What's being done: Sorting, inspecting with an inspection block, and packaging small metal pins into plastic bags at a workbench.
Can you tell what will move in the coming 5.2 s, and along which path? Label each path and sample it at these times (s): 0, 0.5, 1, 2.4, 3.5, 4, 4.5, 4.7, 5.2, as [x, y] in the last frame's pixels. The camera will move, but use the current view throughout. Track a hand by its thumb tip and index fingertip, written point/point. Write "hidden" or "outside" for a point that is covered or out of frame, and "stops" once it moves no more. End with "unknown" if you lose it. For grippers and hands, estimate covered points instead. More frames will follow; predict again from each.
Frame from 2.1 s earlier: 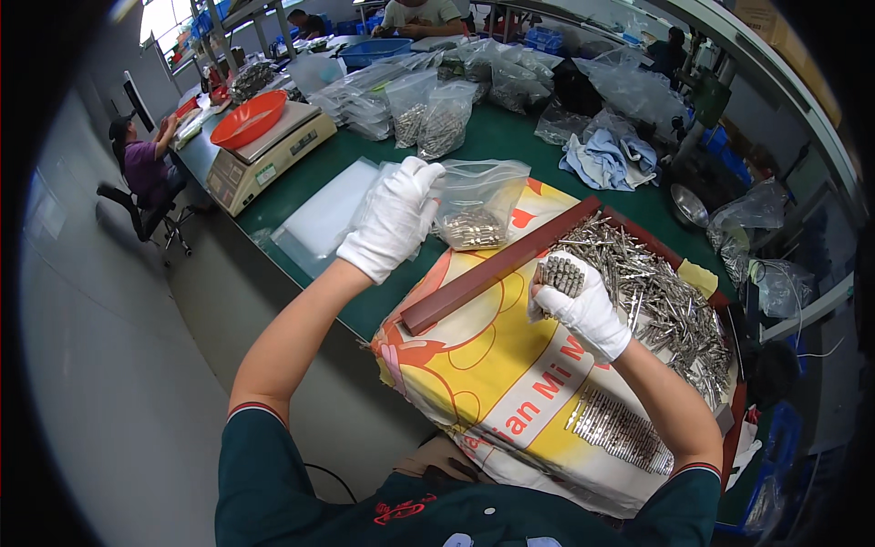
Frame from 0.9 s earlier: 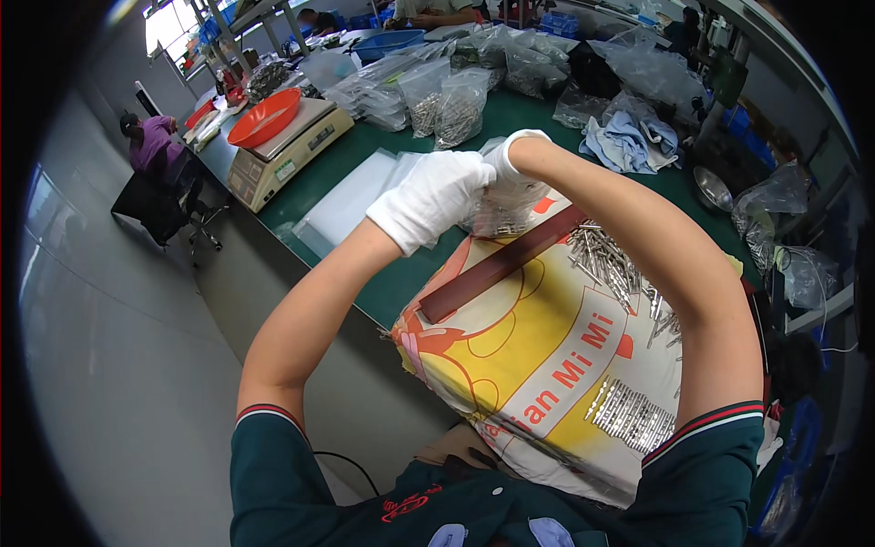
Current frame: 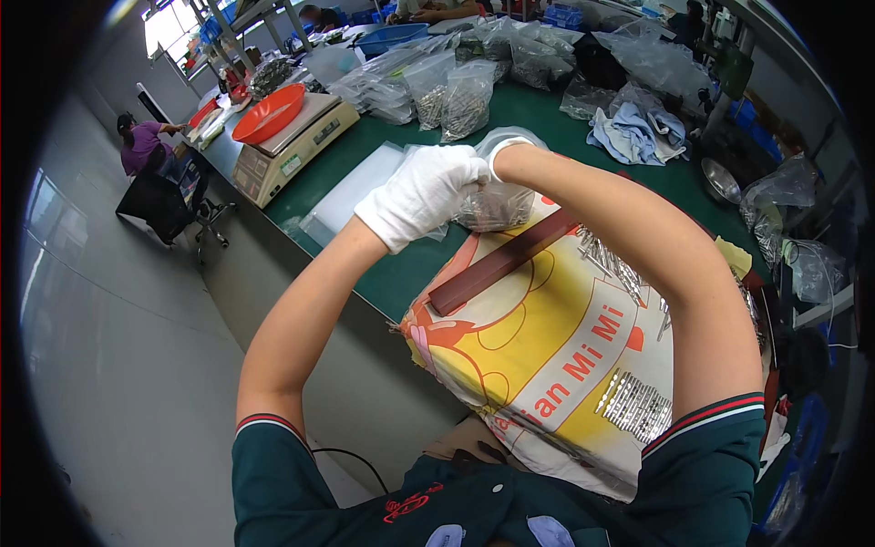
clear zip bag of metal pins: [495, 197] [497, 195] [497, 171] [508, 185] [495, 189] [501, 178] stops
left hand: [470, 188]/[479, 181] [462, 184]/[467, 178] [449, 156]/[456, 149] [490, 141]/[498, 144] [486, 183]/[479, 183] [518, 144]/[524, 134] [571, 383]/[581, 373] stops
right hand: [464, 187]/[471, 168] [483, 191]/[473, 179] [543, 154]/[536, 153] [650, 288]/[651, 269] [671, 369]/[676, 362] [694, 383]/[700, 375] [614, 472]/[665, 431] [600, 473]/[657, 428] [576, 470]/[630, 422]

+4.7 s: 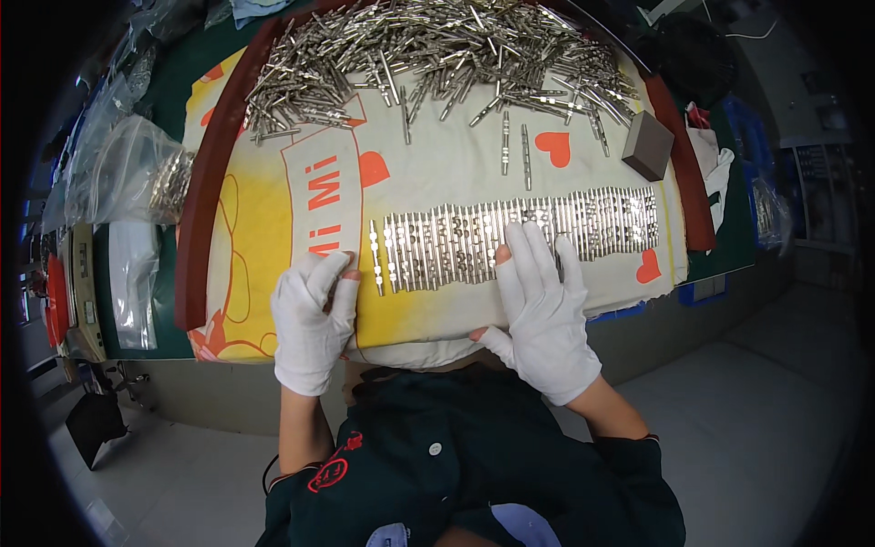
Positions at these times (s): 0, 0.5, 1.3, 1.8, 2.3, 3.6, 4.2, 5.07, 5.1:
bundle of metal pins: [451, 245] [435, 245] [419, 246] [430, 249] [427, 247] [380, 236] [354, 185] [328, 199] [327, 201]
left hand: [349, 276]/[343, 262] [344, 275]/[344, 257] [337, 276]/[337, 258] [347, 278]/[343, 260] [346, 275]/[341, 258] [353, 237]/[325, 222] [364, 224]/[329, 198] [305, 198]/[307, 190] [302, 195]/[302, 191]
right hand: [476, 336]/[502, 245] [441, 354]/[457, 259] [461, 349]/[477, 267] [545, 287]/[535, 259] [536, 226]/[514, 209] [434, 236]/[433, 227] [381, 226]/[387, 223] [418, 150]/[429, 156] [422, 148]/[434, 153]

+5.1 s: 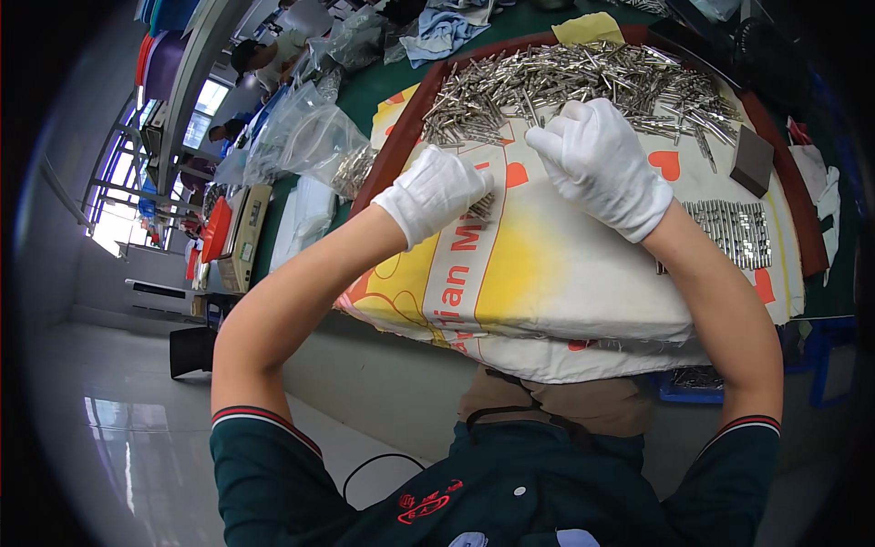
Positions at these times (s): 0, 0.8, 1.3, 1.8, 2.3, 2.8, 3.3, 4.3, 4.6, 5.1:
bundle of metal pins: [480, 205] [416, 163] [449, 180] [520, 191] [522, 200] [521, 196] [511, 202] [522, 214] [500, 180] [504, 179]
left hand: [458, 192]/[459, 189] [434, 192]/[426, 189] [468, 189]/[464, 179] [545, 203]/[538, 193] [546, 218]/[545, 178] [542, 212]/[542, 164] [547, 227]/[504, 141] [544, 258]/[551, 240] [528, 208]/[532, 201] [526, 215]/[540, 200]
right hand: [546, 151]/[554, 155] [543, 148]/[558, 152] [556, 154]/[561, 156] [554, 154]/[546, 143] [534, 187]/[526, 178] [529, 194]/[523, 174] [478, 220]/[507, 177] [496, 193]/[515, 197] [483, 171]/[501, 156] [486, 181]/[491, 191]

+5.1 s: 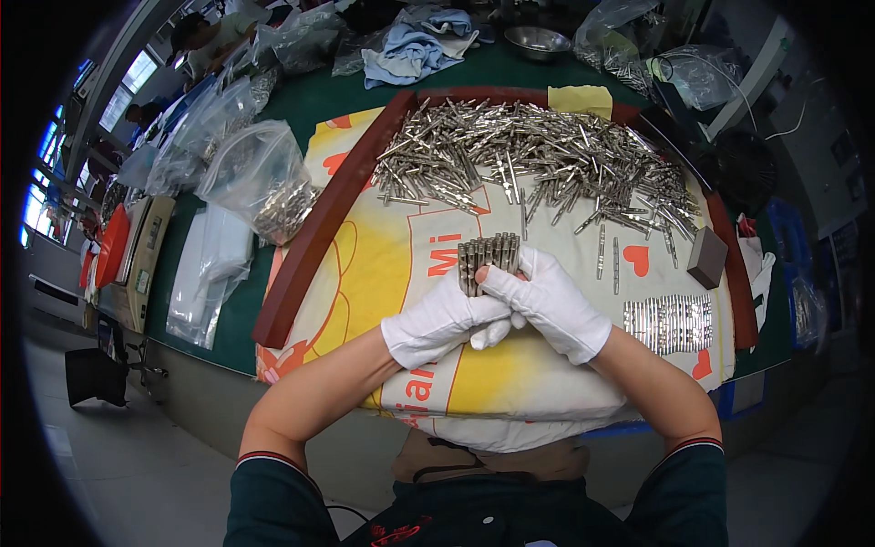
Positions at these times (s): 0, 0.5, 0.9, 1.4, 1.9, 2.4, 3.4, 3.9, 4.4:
right hand: [474, 269]/[467, 273] [481, 262]/[476, 286] [491, 254]/[483, 291] [493, 249]/[480, 282] [483, 261]/[480, 281] [492, 258]/[484, 282] [469, 283]/[474, 280] [480, 276]/[476, 276] [469, 279]/[473, 281]

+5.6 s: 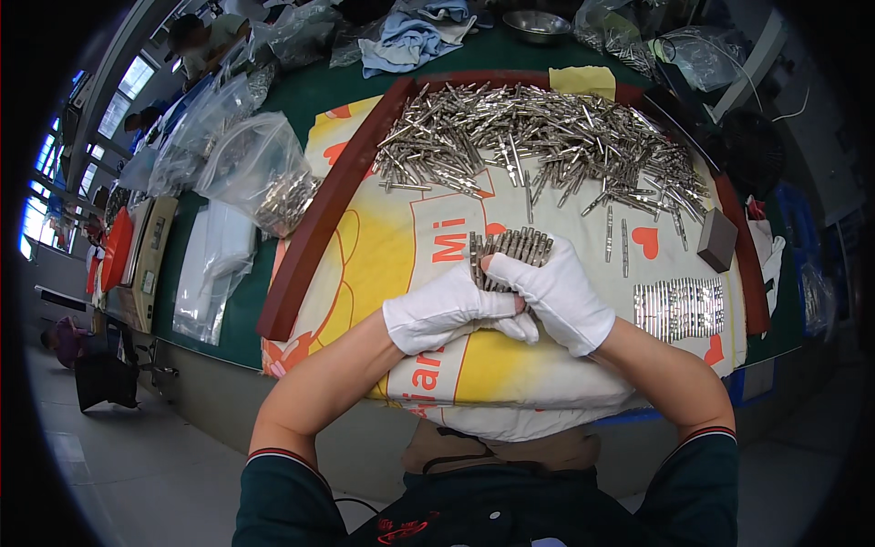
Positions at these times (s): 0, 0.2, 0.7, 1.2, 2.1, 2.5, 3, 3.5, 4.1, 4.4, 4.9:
bundle of metal pins: [507, 256] [507, 256] [499, 293] [510, 286] [532, 275] [536, 311] [503, 261] [496, 264] [505, 274] [487, 284] [516, 303]
left hand: [522, 303]/[534, 293] [521, 302]/[535, 290] [513, 331]/[528, 284] [521, 308]/[528, 260] [536, 330]/[513, 198] [559, 337]/[551, 260] [530, 278]/[520, 265] [527, 286]/[524, 265] [518, 292]/[486, 196] [498, 282]/[485, 205] [514, 301]/[522, 252]
right hand: [483, 264]/[480, 265] [483, 262]/[479, 264] [461, 315]/[478, 260] [480, 296]/[506, 296] [524, 230]/[534, 245] [502, 261]/[474, 267] [548, 212]/[531, 180] [523, 237]/[504, 231] [466, 273]/[501, 265] [468, 277]/[494, 270] [487, 288]/[508, 285]

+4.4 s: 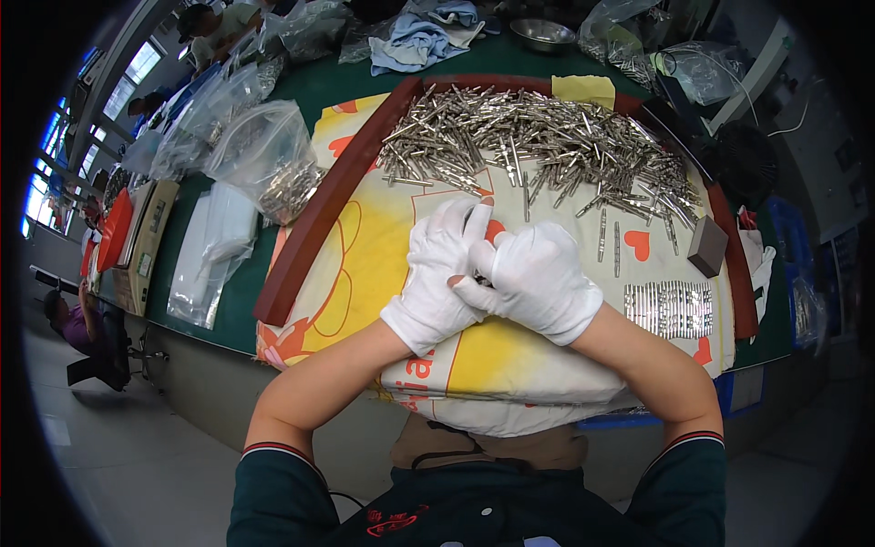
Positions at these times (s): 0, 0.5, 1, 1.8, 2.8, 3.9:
bundle of metal pins: [484, 278] [512, 296] [493, 240] [501, 243] stops
left hand: [495, 277]/[485, 203] [509, 295]/[519, 248] [521, 295]/[525, 252] [514, 277]/[527, 268] stops
right hand: [467, 269]/[492, 264] [485, 280]/[505, 277] [463, 267]/[469, 222] [482, 240]/[468, 261] [484, 244]/[474, 271] [485, 248]/[465, 266]

